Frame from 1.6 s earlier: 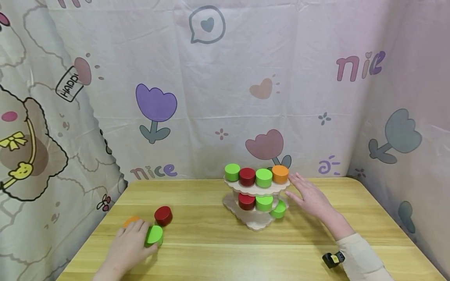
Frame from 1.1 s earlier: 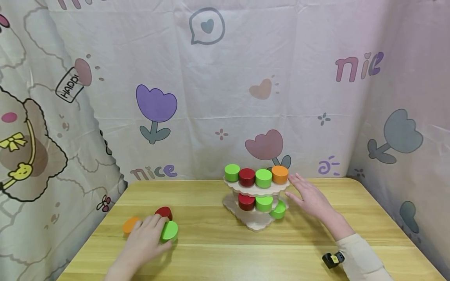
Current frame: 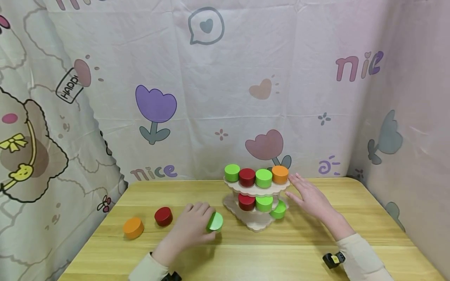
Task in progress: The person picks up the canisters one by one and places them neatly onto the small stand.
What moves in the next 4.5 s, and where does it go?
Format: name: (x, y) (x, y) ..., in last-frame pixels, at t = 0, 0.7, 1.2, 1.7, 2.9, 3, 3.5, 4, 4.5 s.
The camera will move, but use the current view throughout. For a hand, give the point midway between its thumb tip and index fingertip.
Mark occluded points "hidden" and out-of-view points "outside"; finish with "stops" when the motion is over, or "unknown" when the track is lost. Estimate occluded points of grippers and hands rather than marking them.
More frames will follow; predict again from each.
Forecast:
green round canister: (215, 222) (240, 228) (252, 227) (261, 226) (270, 219) (270, 219) (268, 219) stops
left hand: (210, 224) (236, 230) (246, 230) (254, 231) (262, 225) (262, 225) (258, 227) (239, 227) (214, 227)

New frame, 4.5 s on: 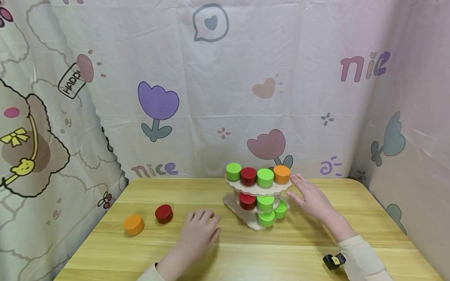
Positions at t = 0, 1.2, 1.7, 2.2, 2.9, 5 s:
dark red round canister: (164, 214) (164, 214) (166, 213) (166, 213) (181, 211) (242, 218)
left hand: (215, 226) (169, 215) (162, 214) (162, 213) (178, 212) (238, 220)

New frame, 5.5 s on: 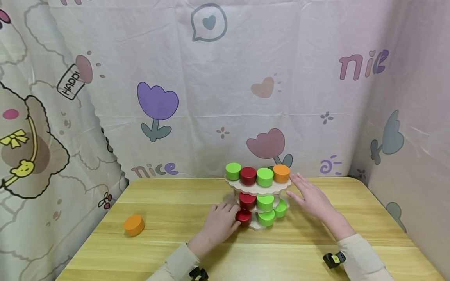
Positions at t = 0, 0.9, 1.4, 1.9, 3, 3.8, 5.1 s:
orange round canister: (134, 226) (134, 226) (134, 226) (134, 226) hidden (136, 222) (163, 219)
left hand: (236, 219) (233, 222) (220, 223) (192, 224) (154, 218) (134, 222) (162, 219)

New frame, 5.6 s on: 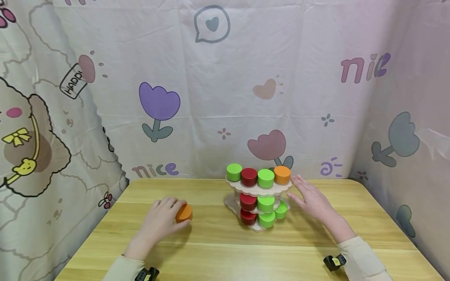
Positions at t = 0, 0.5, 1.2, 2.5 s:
orange round canister: (184, 213) (201, 208) (222, 206) hidden
left hand: (182, 215) (200, 209) (220, 207) unknown

